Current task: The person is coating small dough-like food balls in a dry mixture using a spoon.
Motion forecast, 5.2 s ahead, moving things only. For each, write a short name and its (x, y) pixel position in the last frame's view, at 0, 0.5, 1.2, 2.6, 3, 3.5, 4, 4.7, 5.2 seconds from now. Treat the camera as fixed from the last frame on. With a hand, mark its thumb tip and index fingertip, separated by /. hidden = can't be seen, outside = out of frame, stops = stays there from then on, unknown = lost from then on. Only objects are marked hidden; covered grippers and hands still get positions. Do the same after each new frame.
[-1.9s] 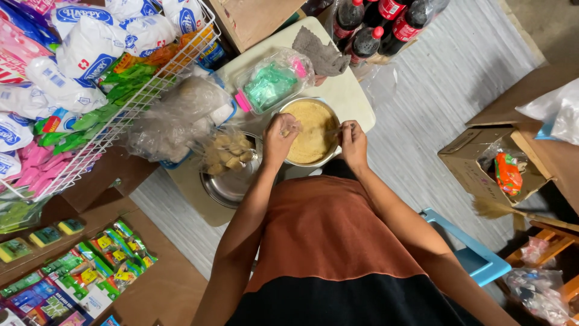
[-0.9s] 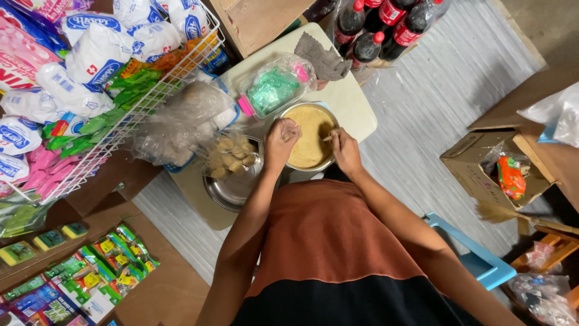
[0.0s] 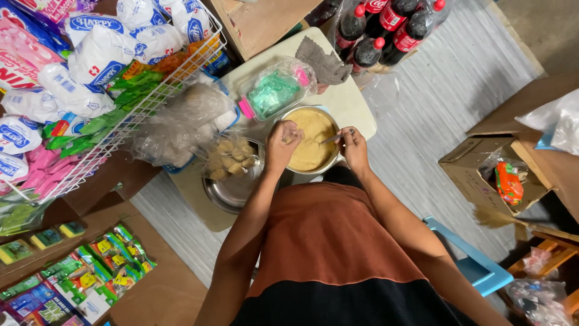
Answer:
metal spoon: (332, 139) (345, 130) (347, 125) (341, 125) (341, 125) (331, 127) (315, 133) (349, 118) (327, 130)
small clear plastic bag of tan powder: (290, 135) (293, 134) (296, 137) (300, 137) (300, 137) (303, 136) (301, 135) (284, 130) (295, 132)
left hand: (302, 133)/(294, 126) (305, 135)/(296, 125) (305, 136)/(299, 126) (312, 141)/(304, 126) (312, 141)/(304, 126) (316, 138)/(308, 121) (313, 136)/(307, 122) (297, 127)/(297, 121) (308, 134)/(301, 119)
right hand: (345, 129)/(339, 133) (369, 119)/(361, 124) (384, 110)/(373, 117) (376, 111)/(365, 117) (374, 112)/(364, 118) (349, 119)/(343, 122) (326, 134)/(321, 131) (375, 114)/(366, 117) (332, 123)/(328, 127)

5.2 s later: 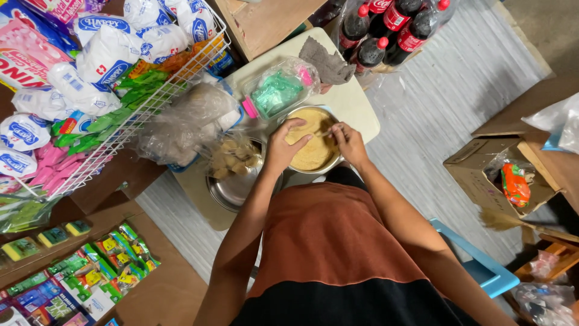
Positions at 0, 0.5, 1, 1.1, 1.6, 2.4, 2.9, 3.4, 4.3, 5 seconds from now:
metal spoon: (329, 133) (333, 139) (345, 133) (348, 132) (362, 126) (355, 120) (351, 126) (345, 128) (323, 135) (346, 134)
small clear plastic bag of tan powder: (297, 135) (301, 135) (294, 131) (294, 131) (301, 131) (307, 134) (311, 137) (309, 141) (305, 138) (304, 135)
left hand: (310, 137)/(303, 122) (310, 132)/(309, 123) (305, 127)/(303, 124) (305, 126)/(301, 124) (311, 129)/(302, 126) (318, 134)/(307, 127) (322, 140)/(316, 125) (324, 145)/(314, 125) (316, 138)/(315, 131) (310, 132)/(309, 126)
right hand: (335, 126)/(331, 130) (345, 130)/(339, 135) (365, 123)/(356, 128) (368, 122)/(359, 127) (393, 118)/(383, 121) (388, 110)/(377, 115) (379, 116)/(369, 120) (370, 118)/(361, 123) (333, 137)/(330, 133) (367, 133)/(361, 134)

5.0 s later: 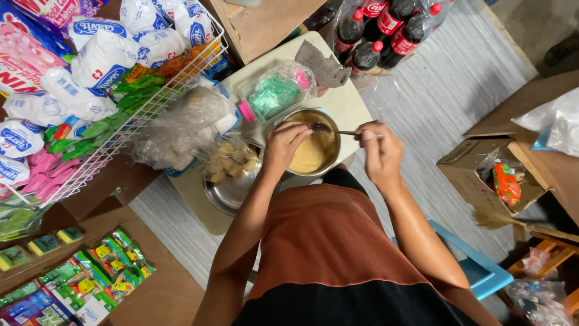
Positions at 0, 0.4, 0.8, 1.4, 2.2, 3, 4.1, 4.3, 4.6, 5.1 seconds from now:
metal spoon: (344, 132) (344, 127) (331, 130) (323, 135) stops
small clear plastic bag of tan powder: (301, 135) (297, 135) (296, 134) (303, 124) (316, 133) (320, 123) (322, 124) stops
left hand: (308, 132)/(306, 126) (305, 131)/(305, 124) (306, 129)/(307, 123) (289, 120)/(290, 113) (319, 143)/(312, 130) (304, 142)/(302, 134) (311, 151)/(307, 132) (315, 145)/(312, 129) (332, 127)/(330, 116) (322, 113)/(329, 109)
right hand: (365, 132)/(359, 133) (365, 119)/(357, 121) (334, 130)/(347, 119) (320, 130)/(321, 131) (325, 128)/(321, 113) (329, 115)/(326, 116) (330, 115)/(327, 114) (331, 117)/(329, 118) (332, 126)/(330, 123) (320, 142)/(319, 131)

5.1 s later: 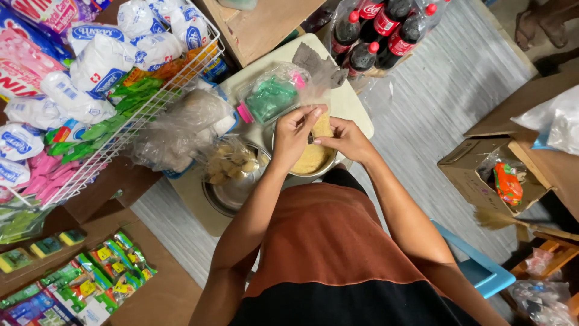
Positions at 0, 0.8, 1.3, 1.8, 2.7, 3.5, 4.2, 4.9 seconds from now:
small clear plastic bag of tan powder: (320, 122) (291, 123) (237, 169) (261, 160) (267, 163) stops
left hand: (317, 112)/(324, 109) (279, 111)/(286, 105) (237, 169)/(242, 163) (260, 161)/(259, 158) (296, 138)/(294, 135) (319, 135)/(313, 125) (276, 102)/(277, 97) (275, 100)/(274, 103)
right hand: (317, 142)/(315, 131) (331, 132)/(321, 133) (317, 135)/(313, 130) (316, 138)/(312, 133) (321, 136)/(317, 130) (321, 140)/(322, 121) (325, 143)/(320, 135) (325, 138)/(322, 134)

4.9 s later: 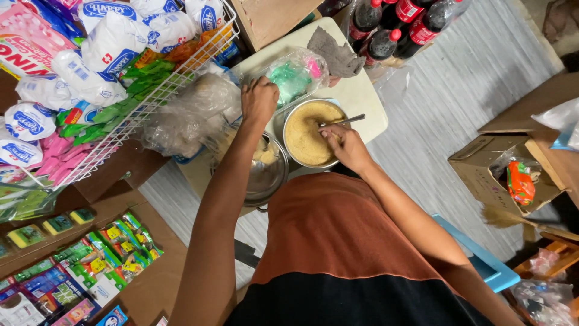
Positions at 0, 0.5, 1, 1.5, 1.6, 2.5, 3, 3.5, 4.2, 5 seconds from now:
empty clear plastic bag: hidden hidden (274, 80) (278, 91) (291, 101) (326, 114) (326, 112) (333, 110) (338, 109) (328, 124)
left hand: (276, 92)/(275, 95) (276, 80)/(271, 79) (265, 70)/(264, 72) (276, 81)/(274, 76) (281, 87)/(279, 79) (271, 89)/(271, 89) (276, 91)/(272, 83) (320, 129)/(323, 114) (299, 131)/(302, 127) (333, 111)/(331, 111)
right hand: (325, 135)/(323, 131) (325, 132)/(322, 127) (324, 131)/(321, 127) (322, 128)/(317, 127) (322, 122)/(313, 125) (347, 102)/(343, 99) (347, 104)/(342, 99) (353, 95)/(346, 91) (365, 87)/(360, 85) (338, 115)/(333, 113)

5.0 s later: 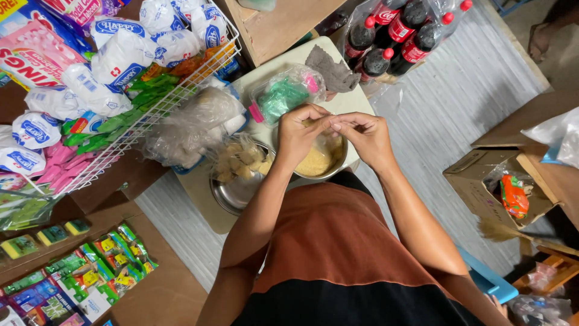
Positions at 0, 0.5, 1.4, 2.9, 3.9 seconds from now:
empty clear plastic bag: (327, 132) (328, 129) (332, 120) (306, 134) (300, 137)
left hand: (332, 120)/(330, 120) (336, 128)/(321, 124) (318, 127)/(317, 122) (282, 151)/(281, 146) (278, 159)/(274, 143)
right hand: (337, 124)/(332, 122) (334, 136)/(337, 122) (352, 113)/(355, 112) (333, 125)/(332, 109) (327, 125)/(324, 115)

